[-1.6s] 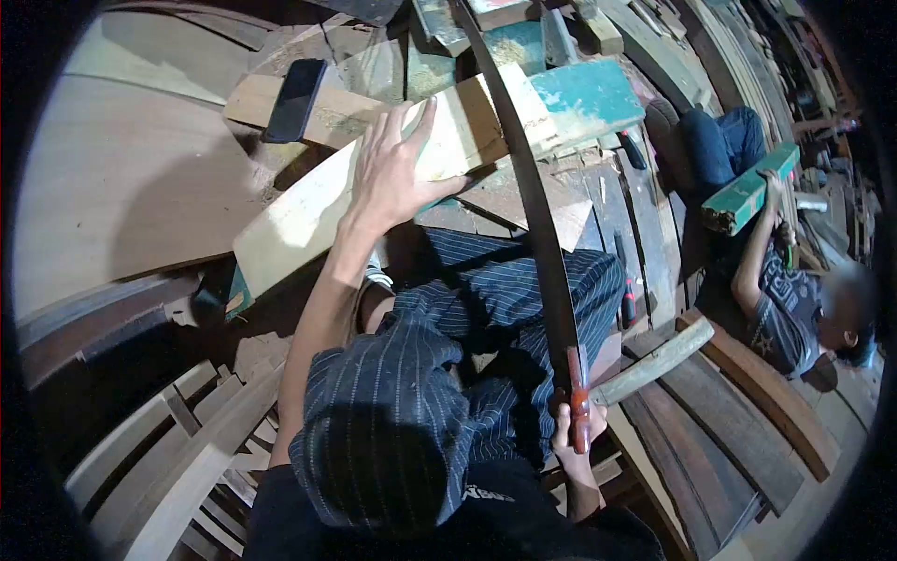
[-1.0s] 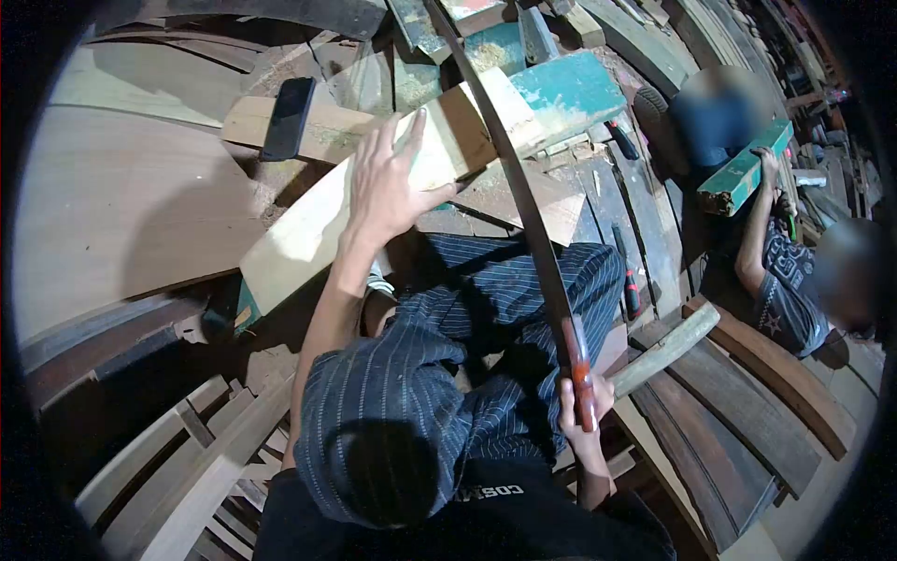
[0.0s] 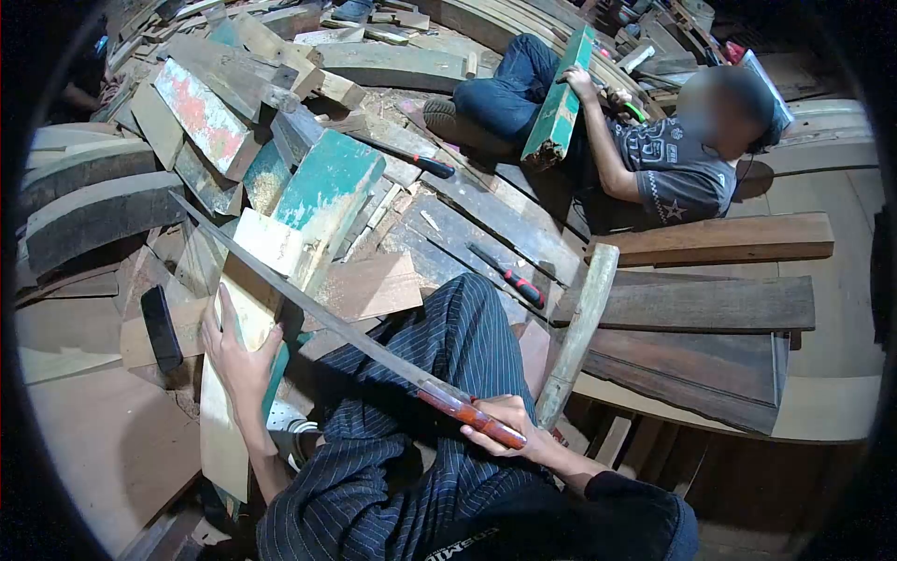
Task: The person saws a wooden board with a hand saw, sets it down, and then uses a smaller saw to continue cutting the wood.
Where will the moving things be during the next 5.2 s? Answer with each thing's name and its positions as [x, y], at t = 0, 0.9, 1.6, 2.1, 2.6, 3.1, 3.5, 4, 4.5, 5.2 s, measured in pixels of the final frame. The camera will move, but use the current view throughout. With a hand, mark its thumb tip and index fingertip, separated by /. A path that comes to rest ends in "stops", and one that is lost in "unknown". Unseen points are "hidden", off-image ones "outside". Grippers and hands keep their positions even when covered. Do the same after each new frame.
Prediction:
right hand: [460, 430]/[469, 425] [458, 431]/[466, 424] [458, 430]/[466, 425] [458, 430]/[466, 425] [458, 432]/[466, 426] [458, 432]/[466, 427] [459, 429]/[466, 424] [462, 425]/[471, 420] [467, 430]/[470, 418] [461, 423]/[461, 401]

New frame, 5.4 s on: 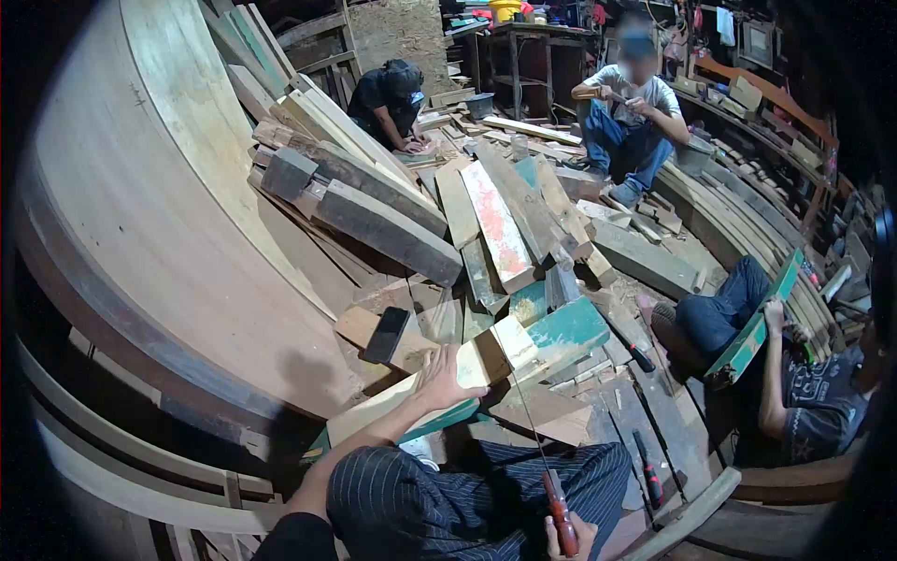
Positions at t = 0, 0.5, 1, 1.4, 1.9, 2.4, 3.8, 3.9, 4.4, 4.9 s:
hand saw with red handle: [534, 429] [535, 432] [533, 428] [533, 427] [540, 425] [537, 422] [536, 421] [537, 420] [544, 415] [547, 405]
right hand: [544, 532]/[549, 517] [543, 530]/[556, 514] [539, 526]/[555, 516] [544, 521]/[557, 516] [562, 516]/[571, 526] [558, 514]/[564, 515] [556, 512]/[562, 512] [557, 512]/[561, 510] [577, 503]/[577, 500] [597, 499]/[596, 500]

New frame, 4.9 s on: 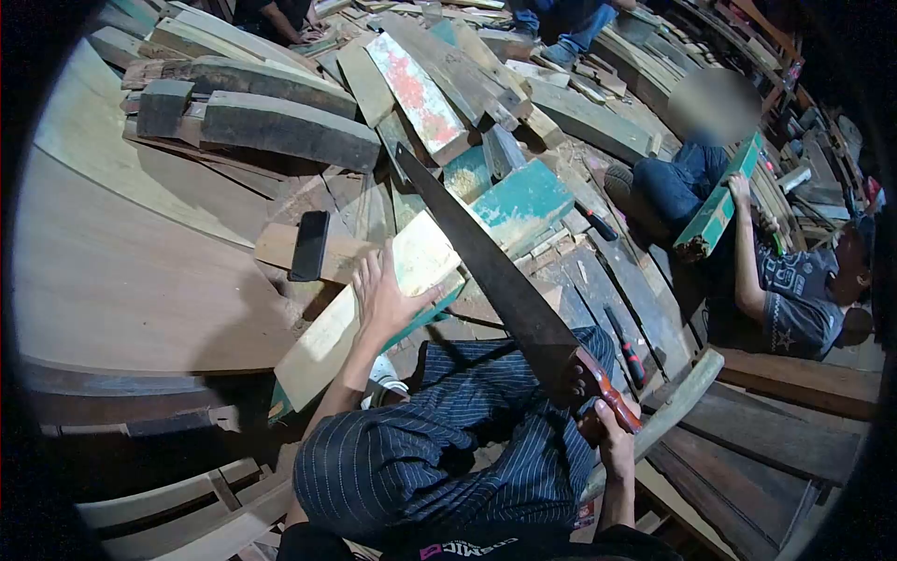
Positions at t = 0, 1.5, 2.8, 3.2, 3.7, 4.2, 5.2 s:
hand saw with red handle: [516, 297] [512, 230] [516, 238] [496, 221] stops
right hand: [596, 405]/[594, 406] [580, 329]/[573, 315] [573, 333]/[565, 314] [536, 319]/[529, 294] [543, 323]/[529, 294] unknown

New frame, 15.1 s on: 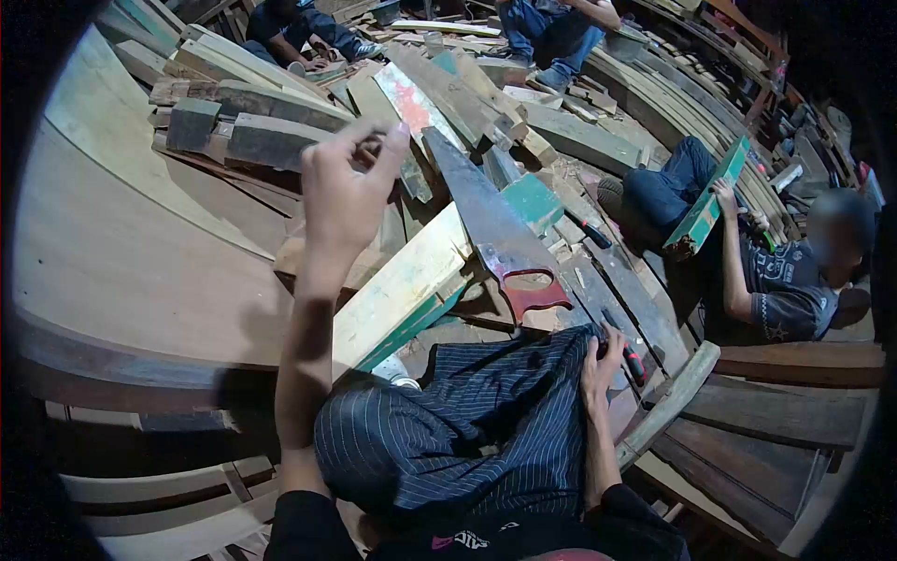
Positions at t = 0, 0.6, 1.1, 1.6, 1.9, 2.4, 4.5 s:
hand saw with red handle: [496, 231] [489, 227] [489, 227] [477, 271] [491, 277] [496, 233] hidden
left hand: [410, 129]/[403, 141] [447, 296]/[407, 241] [442, 292]/[412, 243] [444, 292]/[424, 245] [452, 294]/[424, 244] [451, 296]/[425, 243] unknown
right hand: [592, 341]/[599, 326] [532, 315]/[528, 288] [517, 290]/[526, 281] [494, 343]/[508, 346] [510, 354]/[522, 358] [496, 297]/[510, 292] unknown

